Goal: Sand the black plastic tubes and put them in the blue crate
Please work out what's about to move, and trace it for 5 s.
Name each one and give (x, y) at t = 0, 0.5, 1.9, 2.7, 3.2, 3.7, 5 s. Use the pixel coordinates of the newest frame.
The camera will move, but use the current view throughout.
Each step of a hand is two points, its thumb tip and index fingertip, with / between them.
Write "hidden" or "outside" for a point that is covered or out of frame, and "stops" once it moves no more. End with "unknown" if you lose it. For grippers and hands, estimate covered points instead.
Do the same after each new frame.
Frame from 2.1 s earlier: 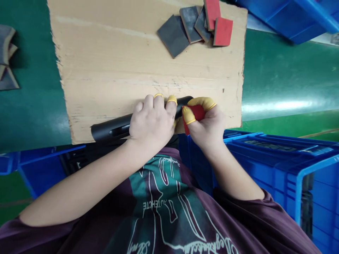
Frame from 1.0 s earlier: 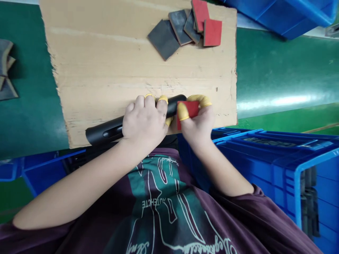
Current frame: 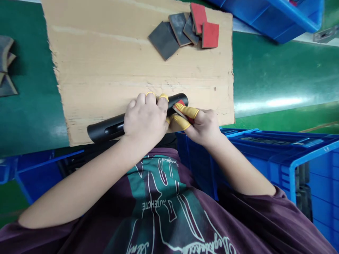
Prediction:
black plastic tube: (138, 118) (138, 117) (143, 118) (138, 114) (125, 82) (158, 101) (123, 104)
red and grey sanding pad: (182, 109) (180, 102) (182, 106) (193, 88) (202, 98) (190, 110) (204, 108)
left hand: (161, 117)/(161, 106) (162, 118)/(161, 106) (161, 113)/(160, 105) (160, 117)/(154, 92) (104, 106)/(90, 80) (133, 126)/(124, 107) (149, 116)/(155, 95)
right hand: (177, 119)/(173, 108) (177, 110)/(172, 102) (175, 109)/(171, 102) (187, 92)/(184, 91) (200, 96)/(199, 91) (187, 111)/(187, 98) (203, 109)/(198, 92)

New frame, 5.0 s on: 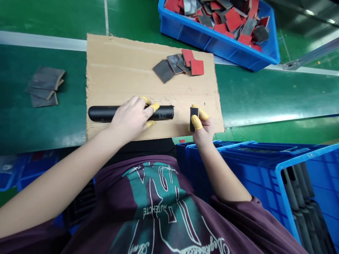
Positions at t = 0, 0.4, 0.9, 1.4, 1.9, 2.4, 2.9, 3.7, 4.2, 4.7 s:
black plastic tube: (131, 113) (132, 125) (133, 132) (134, 133) (134, 133) (134, 132) stops
red and grey sanding pad: (194, 116) (179, 118) (176, 116) (174, 119) (175, 117) (172, 113) (182, 109) (173, 108) (178, 117) (173, 108)
left hand: (151, 123)/(156, 107) (153, 129)/(153, 117) (159, 130)/(156, 120) (158, 130)/(158, 121) (158, 130)/(158, 118) (157, 129)/(158, 118) (160, 127)/(156, 118) stops
right hand: (192, 117)/(189, 105) (176, 123)/(174, 116) (171, 122)/(169, 116) (170, 121)/(166, 116) (172, 122)/(167, 113) (172, 121)/(167, 114) (182, 117)/(178, 109) (173, 119)/(168, 111) (173, 119)/(169, 112) (171, 120)/(166, 111)

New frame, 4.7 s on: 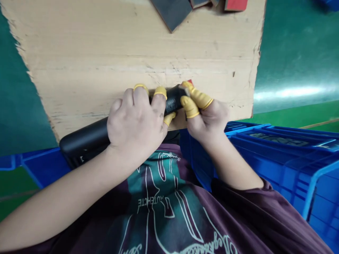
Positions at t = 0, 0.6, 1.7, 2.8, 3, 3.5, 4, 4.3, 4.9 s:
black plastic tube: (124, 124) (123, 124) (124, 124) (125, 122) (125, 123) (126, 123) (127, 120) (126, 121) (127, 117)
red and grey sanding pad: (187, 90) (192, 96) (187, 100) (179, 107) (178, 108) (189, 98) (188, 96) (182, 102) (170, 106)
left hand: (161, 118)/(158, 104) (160, 118)/(159, 103) (158, 117)/(159, 103) (159, 116)/(160, 105) (159, 116)/(160, 106) (159, 117)/(160, 106) (160, 116)/(160, 104) (159, 117)/(159, 101) (143, 123)/(146, 108)
right hand: (183, 112)/(174, 96) (187, 109)/(185, 92) (182, 110)/(175, 93) (179, 115)/(174, 100) (180, 114)/(174, 100) (181, 114)/(178, 97) (181, 111)/(178, 96) (182, 112)/(179, 94) (166, 120)/(158, 106)

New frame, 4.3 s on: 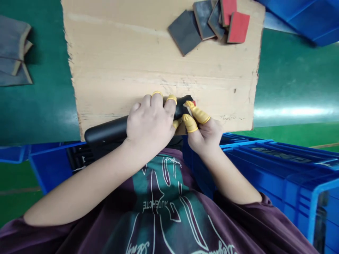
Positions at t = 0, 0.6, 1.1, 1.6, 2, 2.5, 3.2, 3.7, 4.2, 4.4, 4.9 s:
black plastic tube: (139, 122) (140, 119) (140, 120) (134, 120) (139, 119) (138, 117) (138, 116) (137, 112) stops
red and grey sanding pad: (190, 109) (179, 112) (176, 116) (185, 101) (186, 109) (178, 100) (192, 100) (175, 97) (173, 110) (192, 95) (174, 100)
left hand: (168, 121)/(169, 107) (154, 125)/(157, 112) (154, 125)/(156, 114) (156, 124)/(154, 111) (155, 122)/(153, 112) (156, 123)/(153, 110) (158, 120)/(154, 106) (156, 117)/(151, 105) stops
right hand: (189, 118)/(188, 102) (175, 123)/(169, 111) (177, 118)/(172, 104) (177, 116)/(172, 101) (176, 115)/(170, 101) (176, 113)/(170, 100) (179, 111)/(172, 97) (173, 112)/(166, 99) (175, 112)/(168, 97) (177, 110)/(170, 95) (174, 112)/(167, 99)

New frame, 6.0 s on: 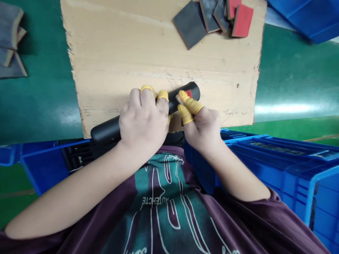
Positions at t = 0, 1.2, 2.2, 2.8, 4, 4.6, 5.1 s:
red and grey sanding pad: (184, 98) (179, 108) (193, 93) (199, 89) hidden (206, 94) (198, 98)
left hand: (166, 113)/(161, 108) (167, 115)/(163, 110) (170, 113)/(164, 104) (169, 113)/(164, 104) (159, 114)/(154, 97) (163, 112)/(154, 92) (88, 131)/(97, 119)

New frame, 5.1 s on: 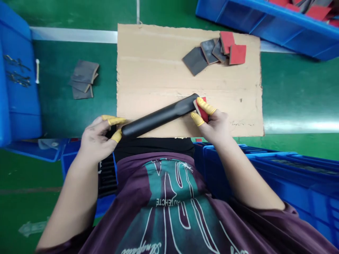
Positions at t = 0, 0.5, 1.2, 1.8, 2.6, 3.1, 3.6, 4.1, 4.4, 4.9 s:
black plastic tube: (160, 117) (161, 118) (163, 122) (160, 118) (168, 119) (172, 119) (163, 122) (162, 124) (162, 126) (165, 124)
red and grey sanding pad: (201, 109) (202, 106) (166, 120) (142, 145) (161, 124) (153, 146) (195, 95) (168, 121) (197, 96) (173, 116)
left hand: (122, 131)/(127, 122) (130, 136)/(132, 135) (132, 149)/(141, 142) (149, 152)/(142, 154) unknown
right hand: (191, 115)/(193, 100) (195, 108)/(194, 94) (160, 133)/(154, 120) (150, 146)/(147, 140) (165, 130)/(158, 121) (161, 143)/(157, 132) (184, 107)/(178, 98) (169, 127)/(161, 117) (182, 108)/(175, 100) (171, 126)/(164, 115)

